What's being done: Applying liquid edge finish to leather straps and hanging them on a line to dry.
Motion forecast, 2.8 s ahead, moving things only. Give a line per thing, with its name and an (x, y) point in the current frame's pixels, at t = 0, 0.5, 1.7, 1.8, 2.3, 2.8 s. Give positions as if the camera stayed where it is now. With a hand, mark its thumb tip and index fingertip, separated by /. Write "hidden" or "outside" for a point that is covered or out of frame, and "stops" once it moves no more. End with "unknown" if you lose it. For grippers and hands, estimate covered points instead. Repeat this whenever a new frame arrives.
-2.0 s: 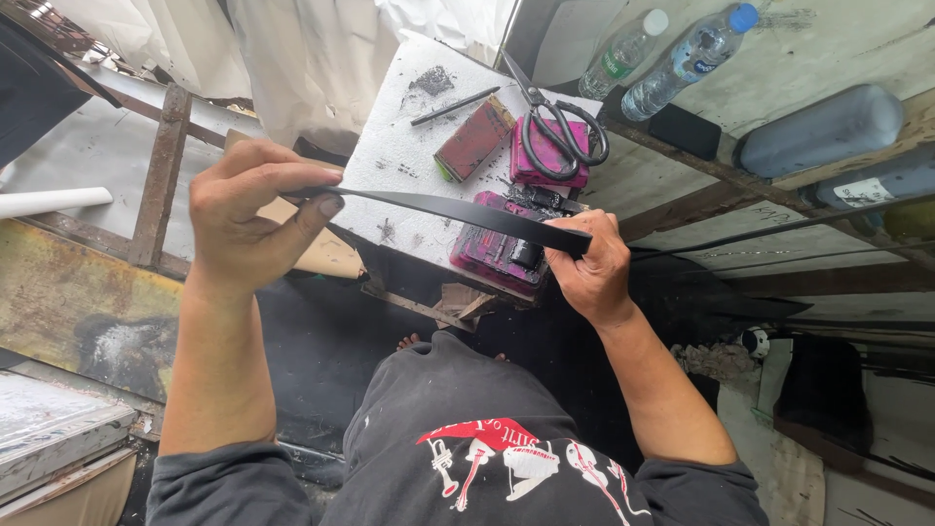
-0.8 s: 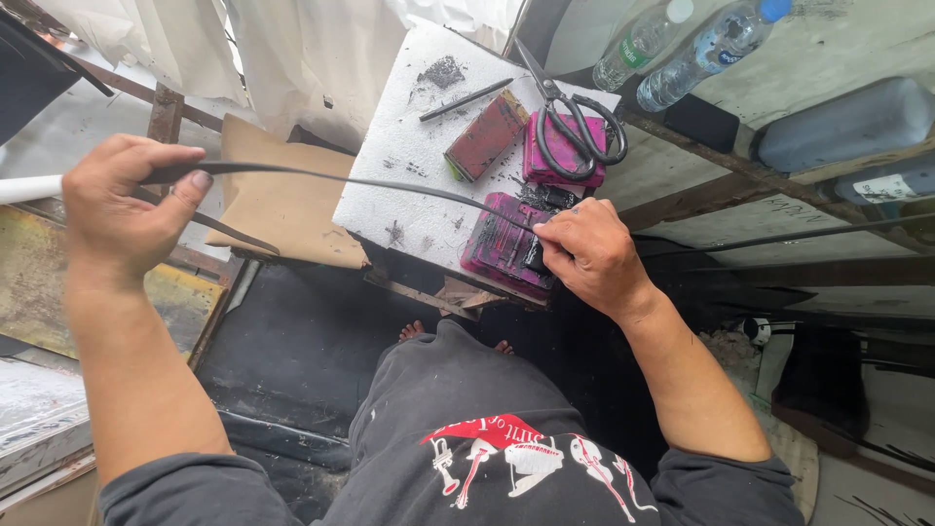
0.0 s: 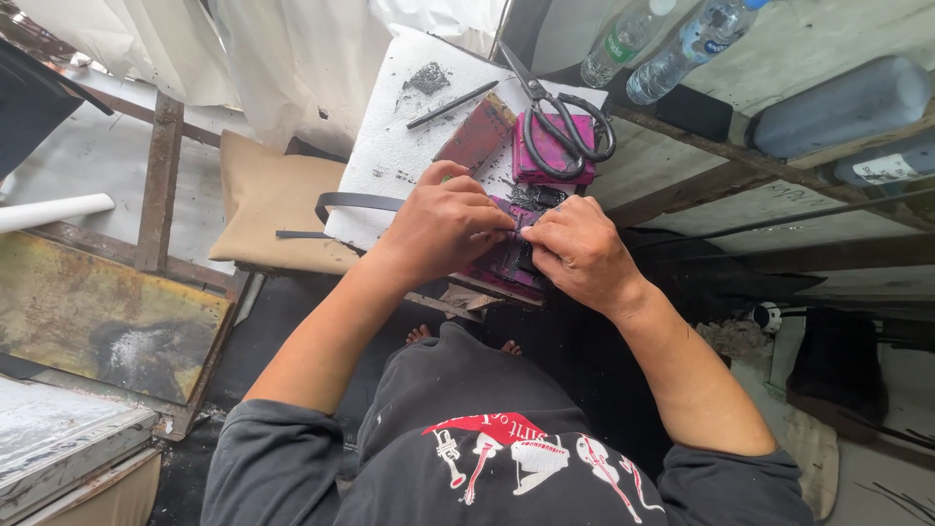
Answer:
black leather strap: (358, 200) (373, 198) (555, 244) (573, 253) (608, 266) (643, 279)
left hand: (501, 234)/(508, 229) (513, 236)/(521, 234) (515, 237)/(531, 236) (512, 237)/(529, 237) (527, 241)/(536, 242) (530, 242)/(537, 242)
right hand: (534, 235)/(529, 243) (550, 238)/(544, 248) (681, 280)/(673, 290) (699, 291)/(691, 299) (765, 317)/(763, 324) (838, 352)/(834, 349)

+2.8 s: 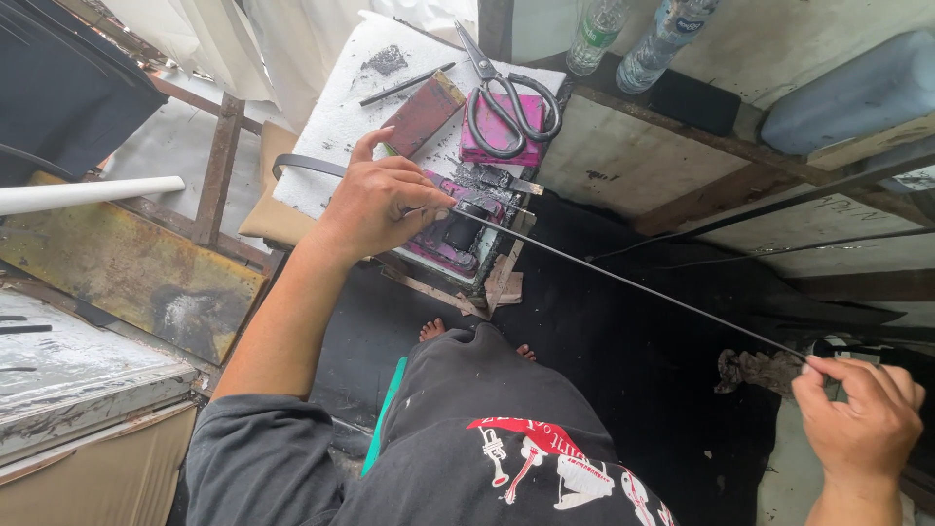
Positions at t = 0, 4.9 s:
black leather strap: (584, 263) (669, 359)
left hand: (447, 209)/(452, 209) (453, 199)/(464, 192)

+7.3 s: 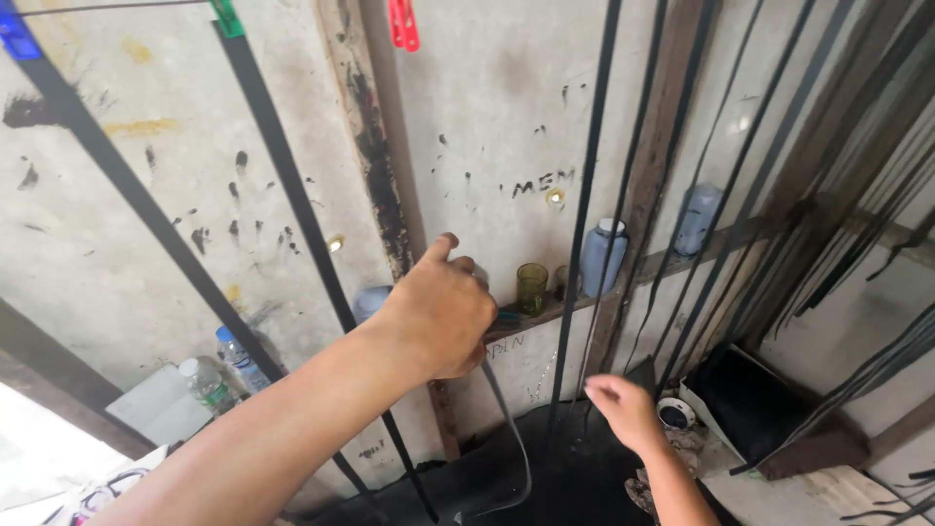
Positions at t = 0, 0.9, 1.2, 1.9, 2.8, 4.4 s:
black leather strap: (511, 424) (476, 395) (487, 345) (469, 271) (488, 260) (501, 248)
red clothespin: (402, 23) (402, 23) (402, 23) outside outside outside
left hand: (484, 354)/(453, 325) (473, 302)/(440, 295) (472, 214)/(470, 159) (424, 9)/outside outside outside
right hand: (590, 391)/(586, 383) (466, 321)/(465, 308) (473, 267)/(478, 255) (467, 129)/(472, 115) (463, 82)/(469, 65) (497, 319)/(507, 292)

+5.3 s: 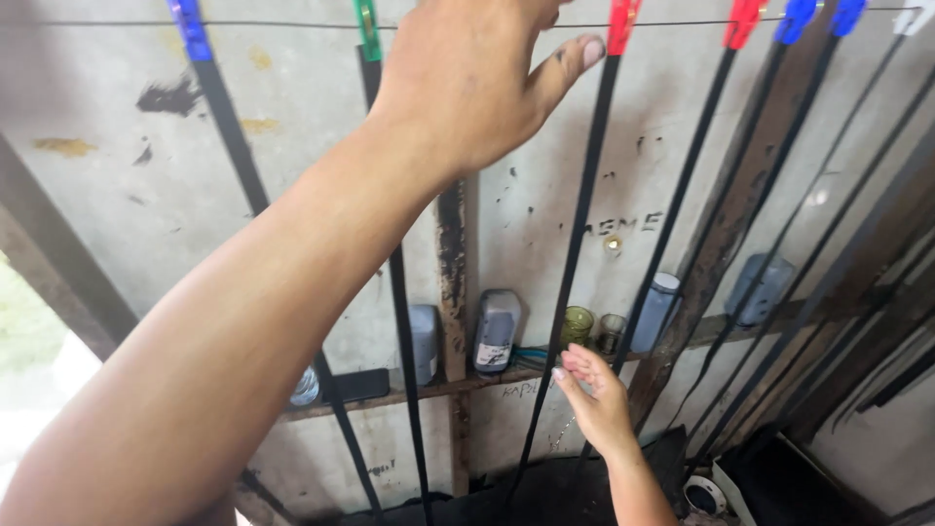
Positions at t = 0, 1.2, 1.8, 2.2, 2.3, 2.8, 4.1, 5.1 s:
large black scissors: hidden (119, 477) (108, 480) (126, 472) (128, 470) outside outside outside
pink plastic lid: hidden (138, 495) (138, 495) (138, 495) (138, 495) (138, 495) outside outside
left hand: (570, 59)/(551, 17) outside outside outside outside outside outside unknown
right hand: (558, 373)/(568, 346) outside (141, 496)/(148, 484) (136, 489)/(164, 476) (139, 484)/(168, 469) outside/(71, 513) outside unknown

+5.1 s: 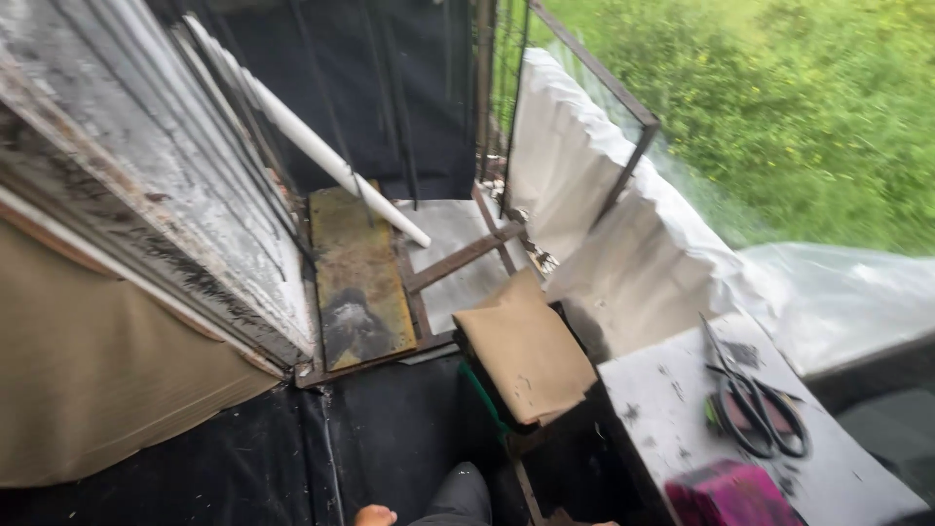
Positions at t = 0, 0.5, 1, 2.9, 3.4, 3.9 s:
bunch of black leather straps: hidden hidden (172, 47) outside outside outside

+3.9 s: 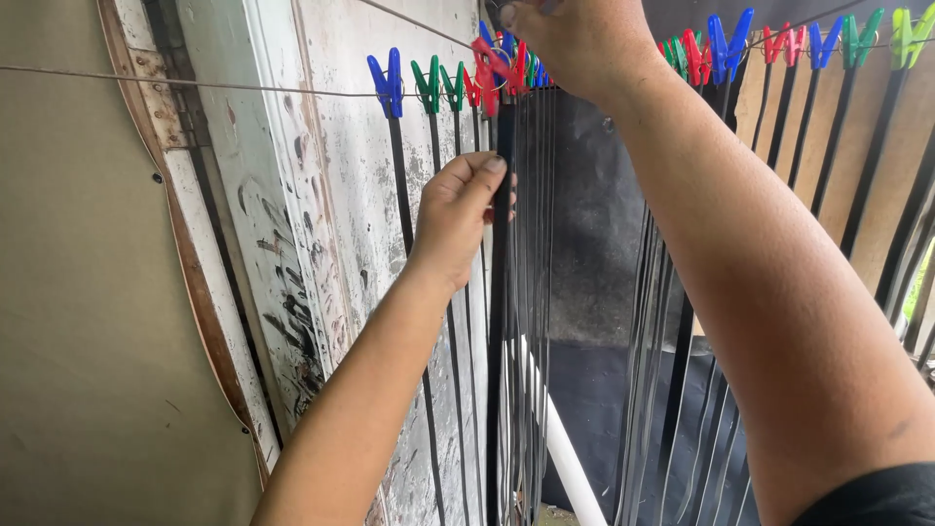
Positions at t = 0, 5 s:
bunch of black leather straps: (500, 300) (468, 305)
left hand: (499, 166)/(507, 163) (449, 144)/(441, 143)
right hand: (516, 4)/(516, 10) outside/(465, 15)

